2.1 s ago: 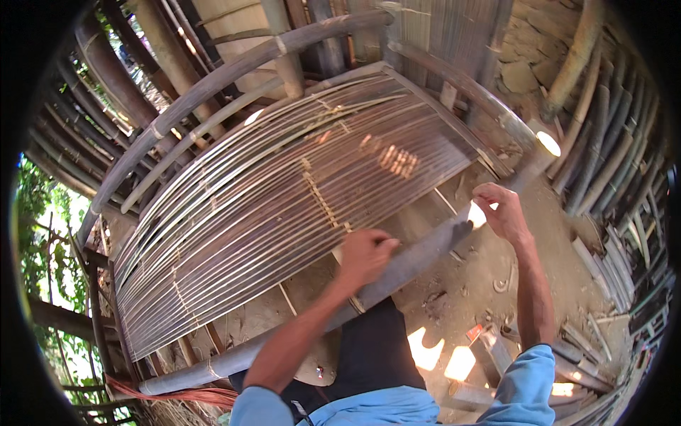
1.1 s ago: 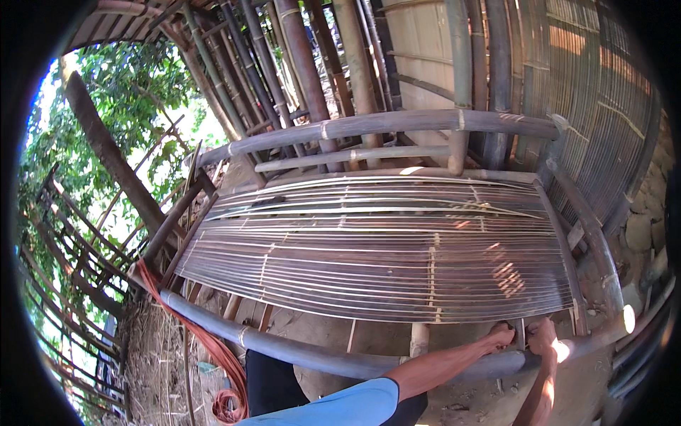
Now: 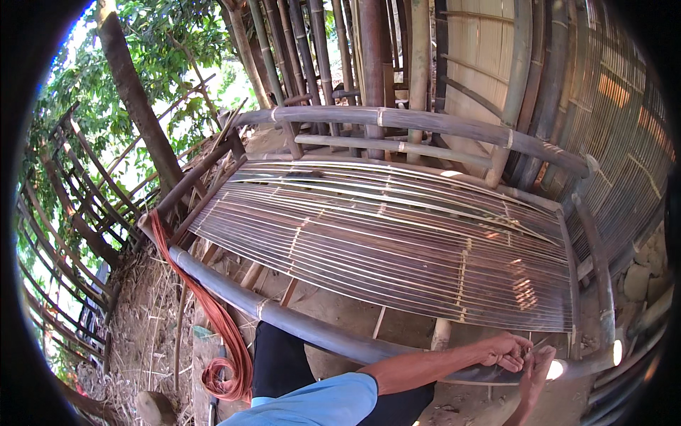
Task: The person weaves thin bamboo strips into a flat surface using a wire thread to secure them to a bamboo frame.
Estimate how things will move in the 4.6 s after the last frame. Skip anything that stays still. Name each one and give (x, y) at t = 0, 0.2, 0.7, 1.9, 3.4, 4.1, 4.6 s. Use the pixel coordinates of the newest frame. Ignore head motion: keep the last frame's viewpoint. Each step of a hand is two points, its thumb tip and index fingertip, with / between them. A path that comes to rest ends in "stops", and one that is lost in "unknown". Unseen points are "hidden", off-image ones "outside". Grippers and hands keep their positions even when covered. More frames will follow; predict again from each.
short thin tying wire: (529, 343) (528, 345) (523, 339) (515, 339) (516, 344) stops
left hand: (523, 350)/(529, 347) (521, 355)/(526, 353) (519, 339)/(514, 340) (514, 336)/(514, 339) (515, 339)/(512, 340) (519, 342)/(516, 342) (520, 335)/(520, 340)
right hand: (532, 353)/(539, 353) (529, 355)/(534, 355) (520, 349)/(523, 350) (517, 341)/(520, 338) (519, 346)/(516, 345) (517, 348)/(513, 349) (512, 351)/(514, 348)

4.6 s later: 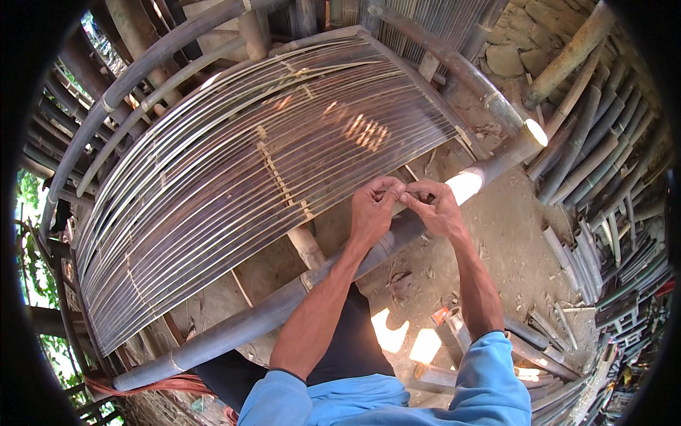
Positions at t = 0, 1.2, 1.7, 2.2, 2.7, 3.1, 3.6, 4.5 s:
short thin tying wire: (402, 193) (405, 188) (411, 188) (397, 188) (403, 185) (429, 196) (426, 196) (422, 195)
left hand: (399, 180)/(403, 183) (400, 187)/(400, 188) (410, 194)/(408, 183) (390, 179)/(392, 183) (388, 180)/(391, 178) (427, 213)/(409, 228) (460, 188)/(441, 214) (415, 190)/(411, 195)
right hand: (404, 200)/(404, 195) (410, 186)/(407, 190) (411, 185)/(410, 195) (407, 190)/(409, 187) (407, 187)/(410, 186) (429, 186)/(434, 184) (447, 188)/(426, 191) (473, 195)/(454, 189)

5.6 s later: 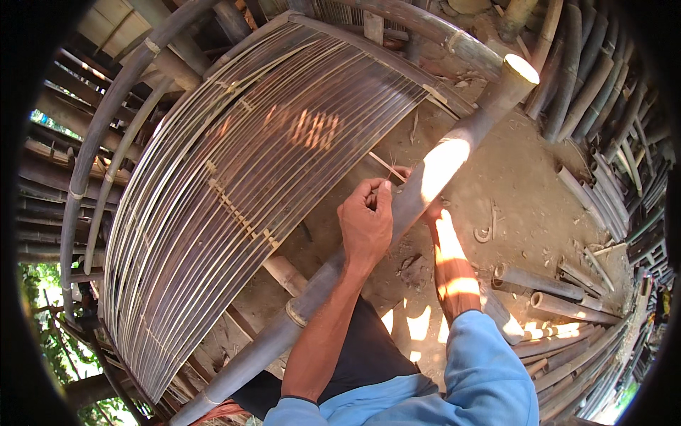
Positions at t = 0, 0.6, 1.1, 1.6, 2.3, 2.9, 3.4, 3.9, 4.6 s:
bundle of orange wire threads: (226, 410) (226, 410) (226, 410) (226, 410) (226, 410) (231, 404) (242, 409) (247, 397) outside
short thin tying wire: (392, 171) (400, 171) (405, 167) hidden hidden hidden hidden hidden hidden
left hand: (383, 181)/(385, 186) (393, 186)/(392, 189) (398, 174)/(396, 176) (491, 279)/(492, 269) (230, 411)/(231, 408) (202, 412)/(201, 418) (204, 406)/(207, 403) (272, 398)/(275, 400) outside
right hand: (401, 174)/(391, 166) (421, 195)/(411, 190) (427, 195)/(418, 191) (481, 213)/(473, 209) (449, 187)/(453, 177) (367, 204)/(367, 199) (280, 279)/(285, 251) (273, 307)/(275, 297) outside/(264, 418)

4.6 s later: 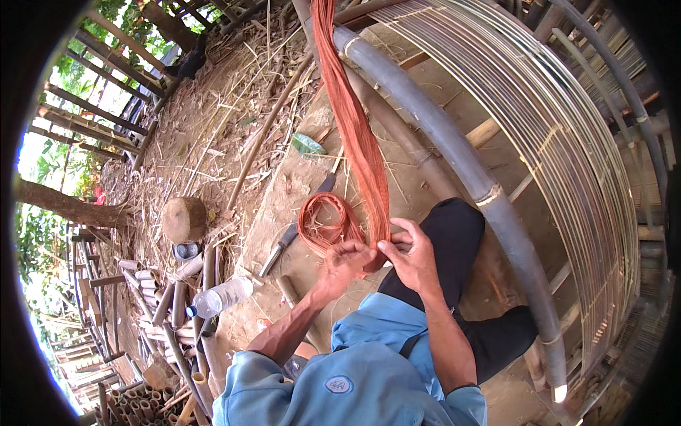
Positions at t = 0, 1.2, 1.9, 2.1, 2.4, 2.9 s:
bundle of orange wire threads: (369, 176) (364, 190) (367, 189) (369, 189) (370, 186) (349, 161)
left hand: (370, 248)/(369, 254) (348, 229)/(352, 229) (356, 241)/(360, 243) (351, 237)/(357, 242) (329, 231)/(334, 235) (416, 278)/(419, 271)
right hand: (383, 242)/(394, 223) (387, 247)/(396, 233) (388, 245)/(396, 231) (388, 245)/(397, 231) (392, 242)/(400, 230) (412, 242)/(406, 256)

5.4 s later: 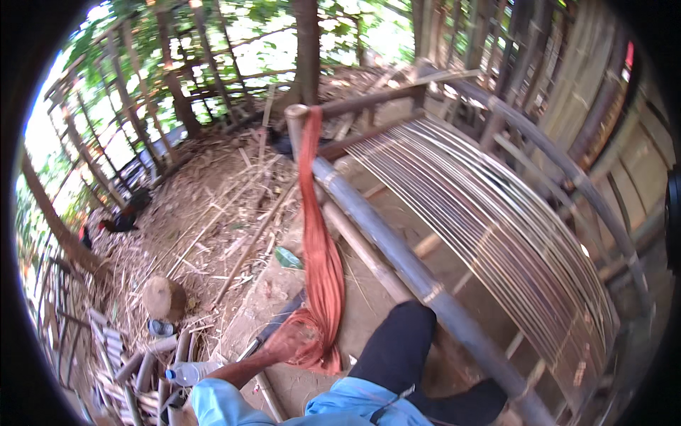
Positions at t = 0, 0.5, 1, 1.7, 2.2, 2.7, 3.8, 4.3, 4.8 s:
long thin bamboo strip: (442, 77) (442, 77) (442, 77) (442, 77) (376, 73) hidden (118, 153) (305, 82) (411, 39)
left hand: (304, 347)/(310, 337) (514, 390)/(542, 342) (415, 272)/(416, 273) (408, 238)/(403, 244) (411, 241)/(407, 243) (423, 232)/(416, 228) (390, 265)/(391, 269) (411, 242)/(407, 240) (405, 229)/(401, 231)
right hand: (611, 391)/(616, 384) (528, 386)/(524, 376) (568, 380)/(571, 372) (456, 77)/(453, 68) (462, 78)/(462, 73) unknown

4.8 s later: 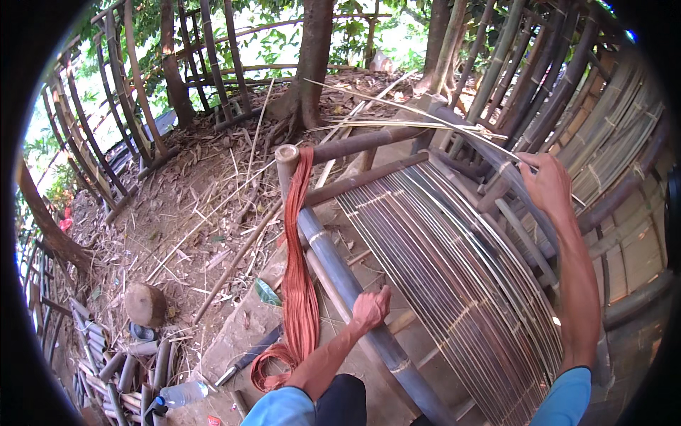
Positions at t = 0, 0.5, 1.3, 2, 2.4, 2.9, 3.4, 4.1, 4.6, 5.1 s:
long single orange wire thread: hidden hidden hidden hidden hidden hidden hidden (455, 425) (434, 422) outside
long thin bamboo strip: (447, 125) (404, 107) (419, 102) (418, 103) (413, 101) (415, 97) hidden hidden hidden hidden
left hand: (387, 294)/(383, 294) (386, 300)/(381, 303) (383, 300)/(378, 304) (383, 300)/(377, 305) (382, 301)/(377, 305) (380, 301)/(376, 305) (358, 275)/(358, 270) (450, 423)/(438, 425) (398, 376)/(383, 382) outside
right hand: (522, 163)/(520, 154) (467, 133)/(463, 130) (468, 119)/(464, 118) (469, 125)/(466, 124) (472, 121)/(467, 118) (460, 125)/(460, 110) (448, 325)/(461, 305) outside outside outside

